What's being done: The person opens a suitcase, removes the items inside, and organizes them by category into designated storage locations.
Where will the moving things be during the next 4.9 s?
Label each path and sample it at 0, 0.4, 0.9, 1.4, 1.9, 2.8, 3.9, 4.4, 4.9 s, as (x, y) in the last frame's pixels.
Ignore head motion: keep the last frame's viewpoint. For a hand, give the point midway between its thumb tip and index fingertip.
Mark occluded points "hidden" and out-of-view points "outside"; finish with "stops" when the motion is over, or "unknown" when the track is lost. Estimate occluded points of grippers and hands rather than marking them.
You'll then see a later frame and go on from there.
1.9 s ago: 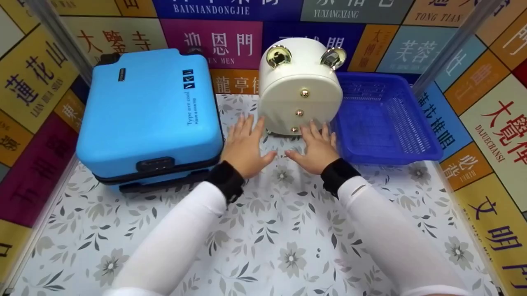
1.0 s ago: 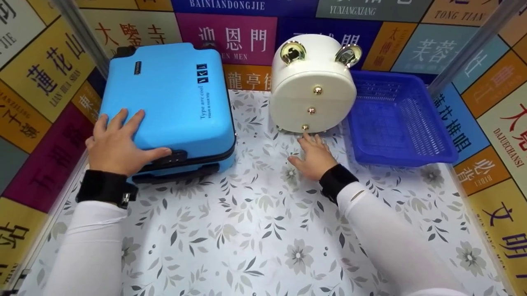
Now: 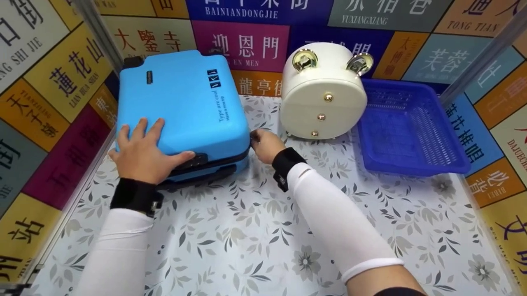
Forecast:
right hand: (256, 135) (256, 135) (260, 146) (254, 155) (263, 143) (261, 136) (253, 146) (256, 141) (258, 143)

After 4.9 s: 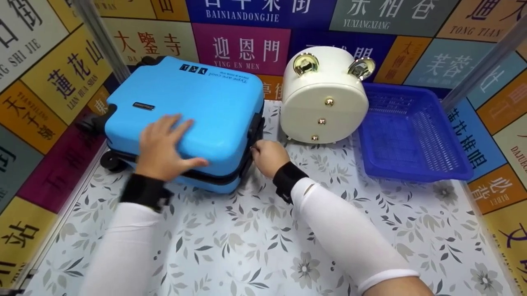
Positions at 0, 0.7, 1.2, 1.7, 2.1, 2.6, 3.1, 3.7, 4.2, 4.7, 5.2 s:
small blue hard-shell suitcase: (186, 118) (187, 114) (188, 111) (190, 110) (191, 109) (191, 110) (194, 110) (195, 110) (196, 111) (200, 111) (204, 112)
left hand: (205, 136) (185, 129) (192, 125) (165, 120) (162, 122) (170, 125) (168, 128) (175, 129) (181, 130) (190, 131) (215, 141)
right hand: (257, 147) (265, 147) (264, 152) (266, 147) (266, 147) (265, 144) (269, 140) (265, 142) (257, 144) (249, 149) (261, 139)

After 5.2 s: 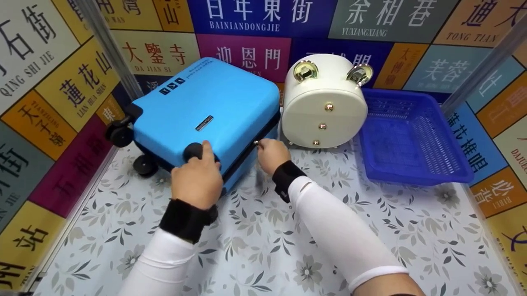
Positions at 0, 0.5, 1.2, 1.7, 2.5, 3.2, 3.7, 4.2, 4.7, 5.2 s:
small blue hard-shell suitcase: (207, 118) (207, 120) (202, 119) (197, 118) (199, 117) (195, 116) stops
left hand: (218, 145) (201, 145) (210, 141) (217, 134) (175, 129) (176, 130) (182, 131) (186, 132) stops
right hand: (263, 144) (264, 142) (259, 148) (259, 152) (260, 152) (262, 152) (263, 156) stops

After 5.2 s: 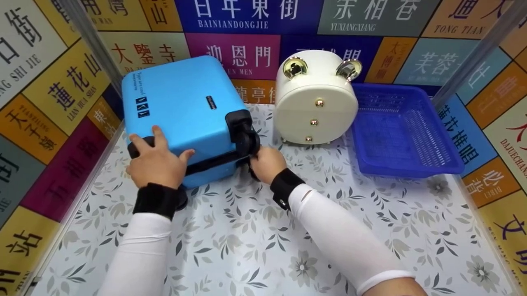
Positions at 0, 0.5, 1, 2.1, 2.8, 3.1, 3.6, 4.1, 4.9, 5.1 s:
small blue hard-shell suitcase: (183, 117) (182, 118) (184, 120) (179, 123) (175, 125) (176, 125) (176, 123) (176, 123) (172, 128) (171, 128)
left hand: (180, 133) (183, 136) (191, 142) (196, 140) (201, 156) (196, 155) (205, 150) (197, 143) (202, 144) (205, 144)
right hand: (258, 156) (255, 154) (258, 149) (255, 148) (251, 153) (251, 155) (247, 158) (250, 156) (257, 160) (258, 159)

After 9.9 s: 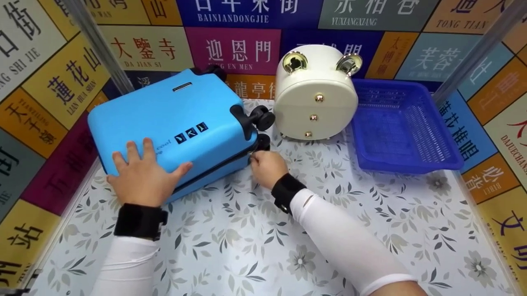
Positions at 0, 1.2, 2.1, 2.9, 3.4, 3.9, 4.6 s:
small blue hard-shell suitcase: (170, 132) (171, 130) (172, 128) (161, 123) (164, 122) (167, 120) (176, 120)
left hand: (174, 147) (173, 146) (171, 144) (212, 130) (228, 145) (208, 163) (189, 177)
right hand: (257, 157) (279, 131) (263, 116) (239, 147) (242, 143) (261, 115) (264, 124)

